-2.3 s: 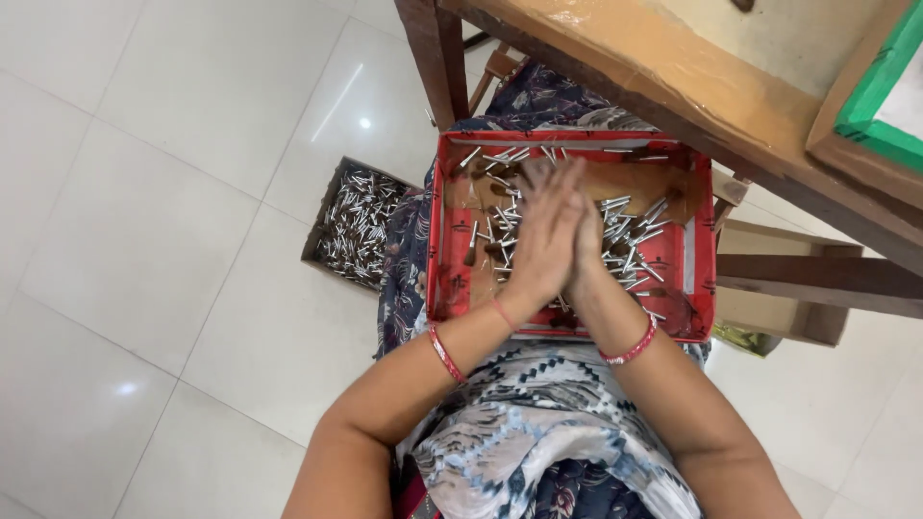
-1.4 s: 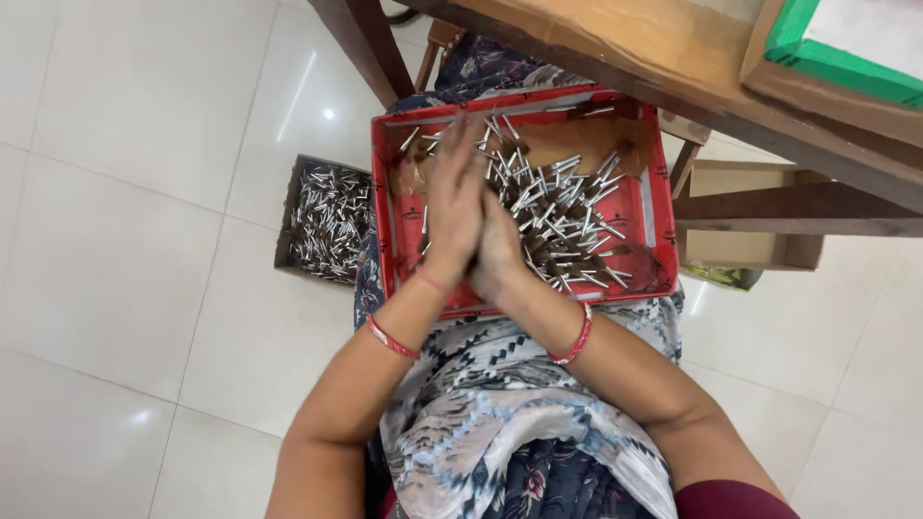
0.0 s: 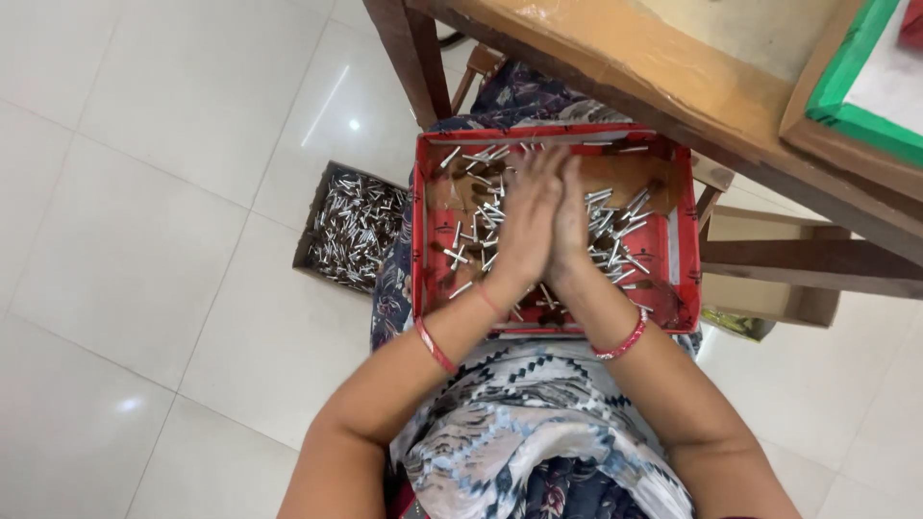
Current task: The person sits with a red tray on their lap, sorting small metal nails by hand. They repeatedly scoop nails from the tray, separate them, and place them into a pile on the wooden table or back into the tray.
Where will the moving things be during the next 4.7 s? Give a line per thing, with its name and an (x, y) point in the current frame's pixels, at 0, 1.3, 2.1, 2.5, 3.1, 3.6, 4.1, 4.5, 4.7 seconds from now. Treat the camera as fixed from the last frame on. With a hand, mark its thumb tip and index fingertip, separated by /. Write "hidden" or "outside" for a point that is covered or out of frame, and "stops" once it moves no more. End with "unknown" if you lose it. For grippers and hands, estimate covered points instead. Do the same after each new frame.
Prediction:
single metal-ferrule brush tip: hidden (595, 273) (603, 278) (609, 285) (628, 272) (662, 262) (574, 253) (624, 262) (646, 264)
left hand: (543, 170)/(545, 132) (590, 280)/(599, 259) (580, 282)/(602, 269) (600, 289)/(598, 277) (601, 260)/(577, 250) (556, 243)/(559, 233) (561, 258)/(560, 251) (583, 218)/(591, 199) (549, 261)/(569, 258)
right hand: (573, 163)/(537, 153) (614, 285)/(614, 268) (624, 284)/(628, 269) (622, 290)/(625, 275) (633, 290)/(620, 263) (655, 263)/(656, 257) (581, 268)/(578, 241) (642, 269)/(640, 255) (666, 273)/(658, 260)

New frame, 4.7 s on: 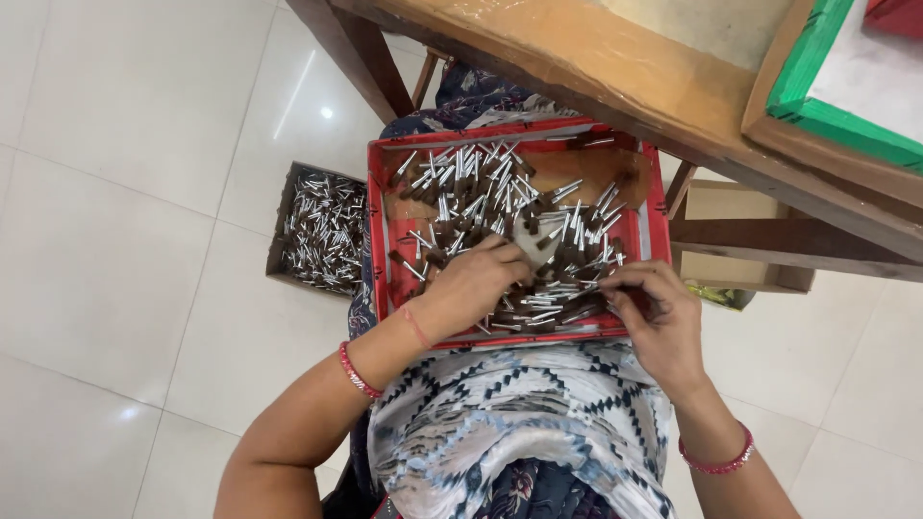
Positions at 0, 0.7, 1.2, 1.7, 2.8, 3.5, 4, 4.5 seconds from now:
bunch of metal-ferrule brush tips: hidden hidden outside outside (616, 129) (540, 207) (566, 209) (540, 245)
left hand: (506, 284)/(525, 280) (464, 231)/(466, 192) (451, 271)/(455, 244) (455, 285)/(458, 259) (621, 178)/(687, 27) (487, 157)/(518, 130) (551, 169)/(569, 135) (557, 198)/(562, 156)
right hand: (616, 293)/(607, 281) (671, 187)/(687, 165) outside outside (615, 71)/(595, 44) (572, 163)/(544, 152) (583, 178)/(540, 160) (564, 190)/(533, 173)

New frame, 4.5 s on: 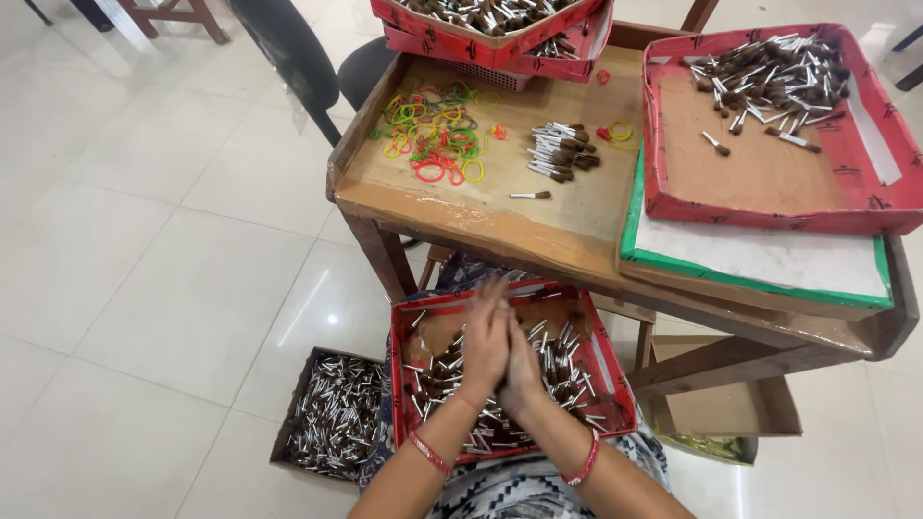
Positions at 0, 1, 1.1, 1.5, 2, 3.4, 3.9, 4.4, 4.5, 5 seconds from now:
bunch of metal-ferrule brush tips: (506, 353) (505, 359) (531, 369) (511, 362) (519, 364) (541, 362) (541, 357) (545, 358) (521, 353) (523, 361)
left hand: (512, 312)/(514, 287) (505, 319)/(502, 291) (490, 309)/(485, 286) (510, 322)/(513, 299) (520, 324)/(519, 302) (522, 320)/(519, 299) (539, 327)/(537, 303) (521, 312)/(517, 290) (529, 314)/(525, 292) (534, 309)/(532, 285)
right hand: (520, 313)/(498, 306) (519, 324)/(500, 317) (520, 326)/(502, 317) (523, 327)/(501, 319) (530, 328)/(508, 316) (542, 327)/(521, 309) (544, 323)/(524, 307) (552, 327)/(532, 304) (531, 317)/(511, 309) (543, 320)/(524, 306)

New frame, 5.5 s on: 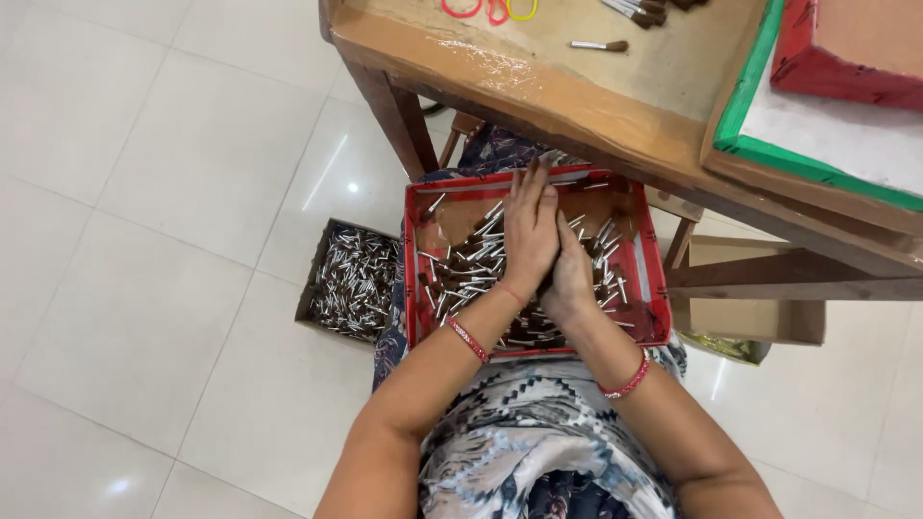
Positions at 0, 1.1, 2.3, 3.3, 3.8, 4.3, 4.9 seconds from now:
bunch of metal-ferrule brush tips: (551, 262) (605, 267) (580, 267) (573, 266) (575, 269) (571, 275) (596, 269)
left hand: (570, 208)/(569, 178) (586, 219)/(584, 186) (583, 211)/(584, 180) (587, 216)/(587, 182) (589, 214)/(592, 181) (588, 224)/(580, 185) (588, 224)/(583, 189)
right hand: (581, 218)/(560, 203) (599, 222)/(572, 202) stops

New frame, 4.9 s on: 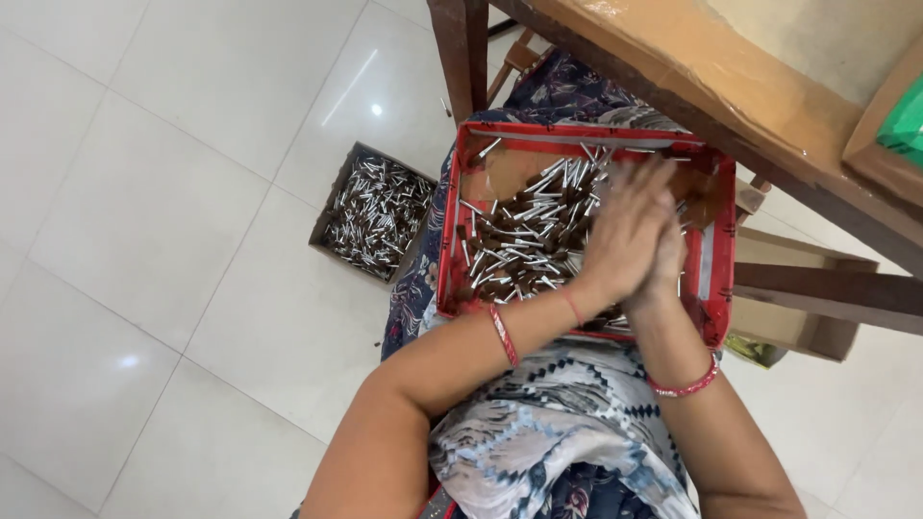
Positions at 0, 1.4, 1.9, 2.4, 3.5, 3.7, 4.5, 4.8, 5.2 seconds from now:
bunch of metal-ferrule brush tips: (652, 242) (611, 220) (604, 241) (605, 239) (635, 234) (608, 234) (607, 225) (605, 225) (626, 233)
left hand: (659, 190)/(658, 147) (596, 164)/(643, 125) (641, 193)/(657, 146) (638, 182)/(647, 139) (662, 208)/(683, 176) (652, 187)/(668, 159) (603, 177)/(653, 130) (599, 188)/(647, 136) (638, 192)/(658, 151)
right hand: (663, 197)/(635, 168) (659, 202)/(605, 174) (648, 200)/(621, 173) (638, 190)/(613, 164) (680, 187)/(642, 167) (683, 189)/(643, 168) (698, 224)/(611, 182) (691, 234)/(604, 185) (680, 192)/(634, 163)

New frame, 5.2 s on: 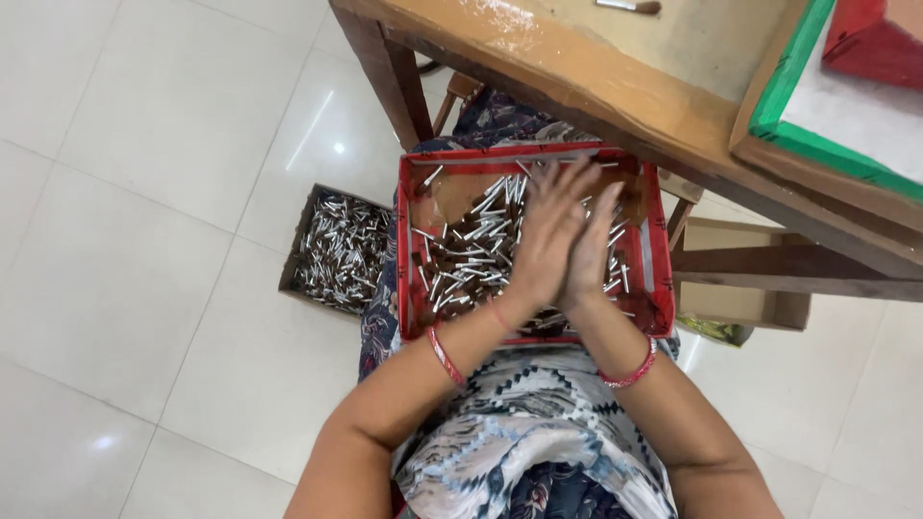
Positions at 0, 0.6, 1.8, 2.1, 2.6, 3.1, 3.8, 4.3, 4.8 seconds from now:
bunch of metal-ferrule brush tips: hidden hidden outside outside outside outside outside outside (660, 83)
left hand: (574, 207)/(588, 168) (569, 212)/(582, 176) outside outside outside outside outside (449, 62)/(497, 69) (666, 144)/outside
right hand: (615, 203)/(575, 180) (605, 206)/(570, 181) outside outside outside outside (625, 46)/outside (642, 1)/outside (648, 79)/(630, 61)

